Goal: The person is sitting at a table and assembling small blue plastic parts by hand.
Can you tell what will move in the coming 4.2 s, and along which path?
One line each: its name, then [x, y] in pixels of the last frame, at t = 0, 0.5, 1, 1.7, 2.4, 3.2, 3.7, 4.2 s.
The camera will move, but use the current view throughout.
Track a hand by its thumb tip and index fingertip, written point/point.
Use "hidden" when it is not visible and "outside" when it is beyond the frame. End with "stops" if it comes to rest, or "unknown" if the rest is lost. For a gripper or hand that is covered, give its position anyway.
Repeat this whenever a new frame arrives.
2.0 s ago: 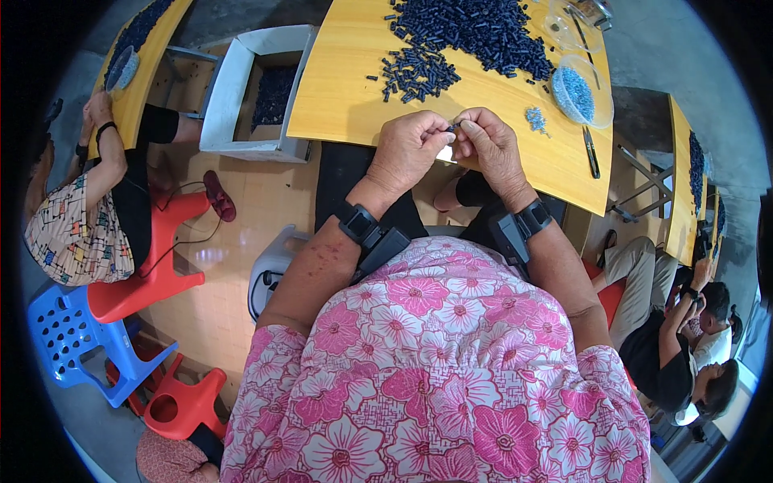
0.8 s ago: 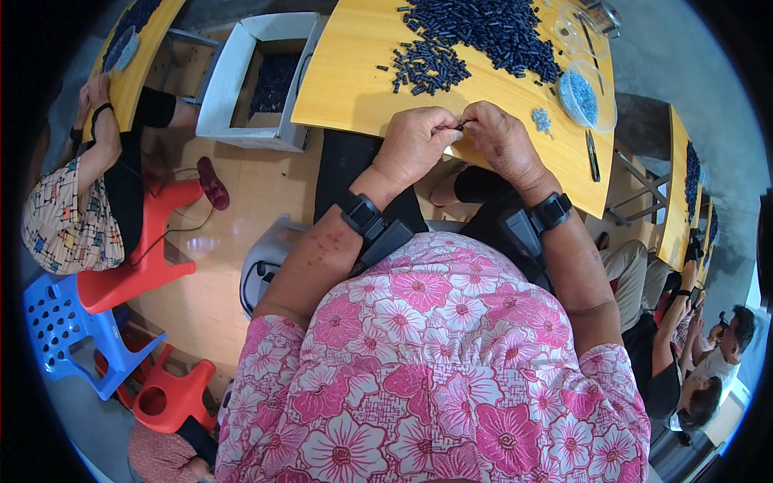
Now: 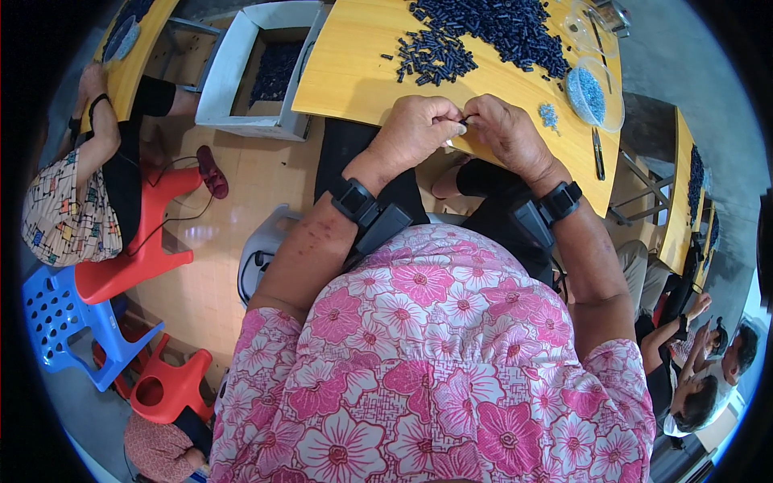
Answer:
small dark blue plastic cap: [464, 121] [466, 117] [465, 113] [466, 115] [462, 109] [466, 138] [466, 146] [465, 147]
left hand: [458, 128]/[457, 124] [457, 126]/[456, 124] [458, 123]/[458, 122] [461, 125]/[460, 122] [455, 118]/[455, 116] [461, 148]/[462, 149] [459, 153]/[458, 156] [460, 155]/[463, 156]
right hand: [470, 127]/[470, 121] [473, 122]/[463, 115] [474, 111]/[463, 111] [474, 116]/[465, 112] [476, 115]/[468, 100] [473, 137]/[461, 126] [471, 137]/[457, 143] [474, 139]/[456, 142]

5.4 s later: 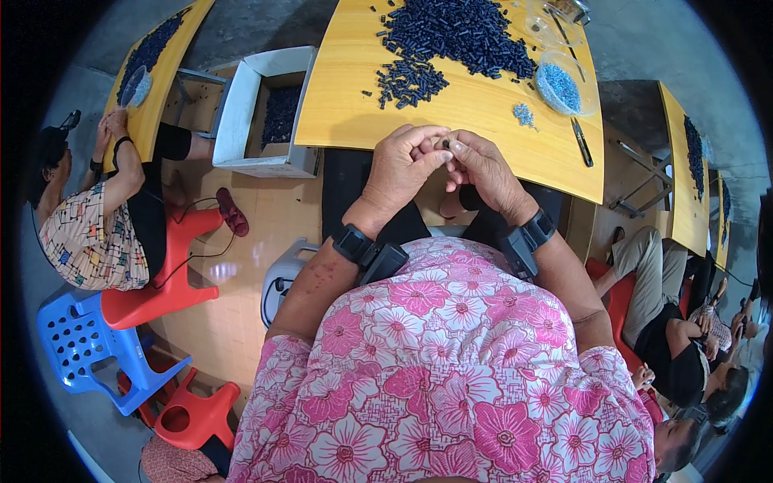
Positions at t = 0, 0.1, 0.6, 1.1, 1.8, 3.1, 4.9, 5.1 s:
left hand: [443, 155]/[441, 138] [448, 156]/[444, 132] [459, 157]/[456, 140] [451, 158]/[451, 139] [439, 166]/[447, 148] [428, 162]/[437, 143] [427, 165]/[433, 149] [435, 166]/[442, 149]
right hand: [453, 140]/[439, 151] [448, 145]/[440, 151] [446, 155]/[443, 147] [442, 157]/[441, 148] [628, 207]/[624, 200] [444, 106]/[438, 100] [481, 117]/[479, 103] [480, 131]/[473, 118]

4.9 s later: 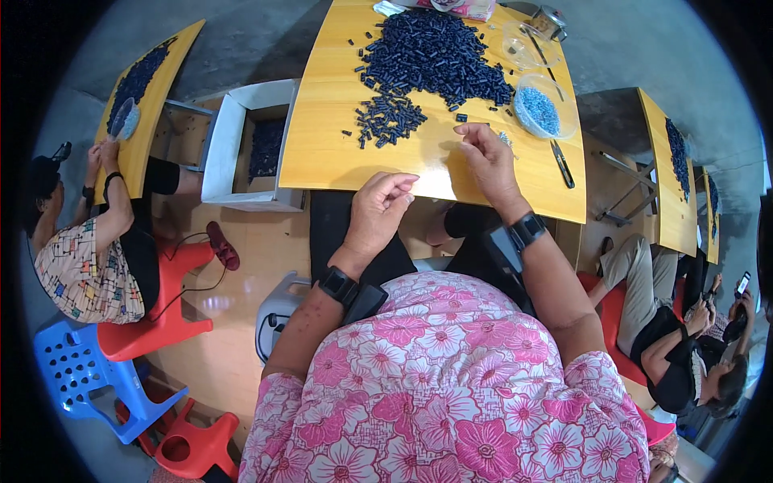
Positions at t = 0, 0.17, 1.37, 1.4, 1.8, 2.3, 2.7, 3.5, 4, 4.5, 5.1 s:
small dark blue plastic cap: hidden [456, 168] [431, 185] [431, 187] [432, 183] [434, 190] [433, 184] [433, 183] [434, 184] [437, 188] [437, 190]
tiny light blue insert: hidden hidden hidden hidden hidden hidden hidden hidden [501, 148] [447, 179] hidden
left hand: [409, 197]/[414, 181] [416, 198]/[422, 181] [426, 194]/[430, 183] [426, 194]/[429, 182] [420, 187]/[427, 182] [431, 195]/[434, 192] [430, 190]/[431, 186] [430, 190]/[431, 185] [432, 190]/[432, 186] [431, 196]/[435, 189] [432, 197]/[434, 195]
right hand: [459, 145]/[458, 131] [459, 160]/[451, 148] [440, 192]/[439, 172] [440, 191]/[439, 172] [436, 190]/[432, 180] [444, 193]/[438, 187] [524, 160]/[524, 156] [520, 160]/[523, 162] [516, 164]/[508, 150] [460, 179]/[449, 174] [446, 187]/[435, 182]

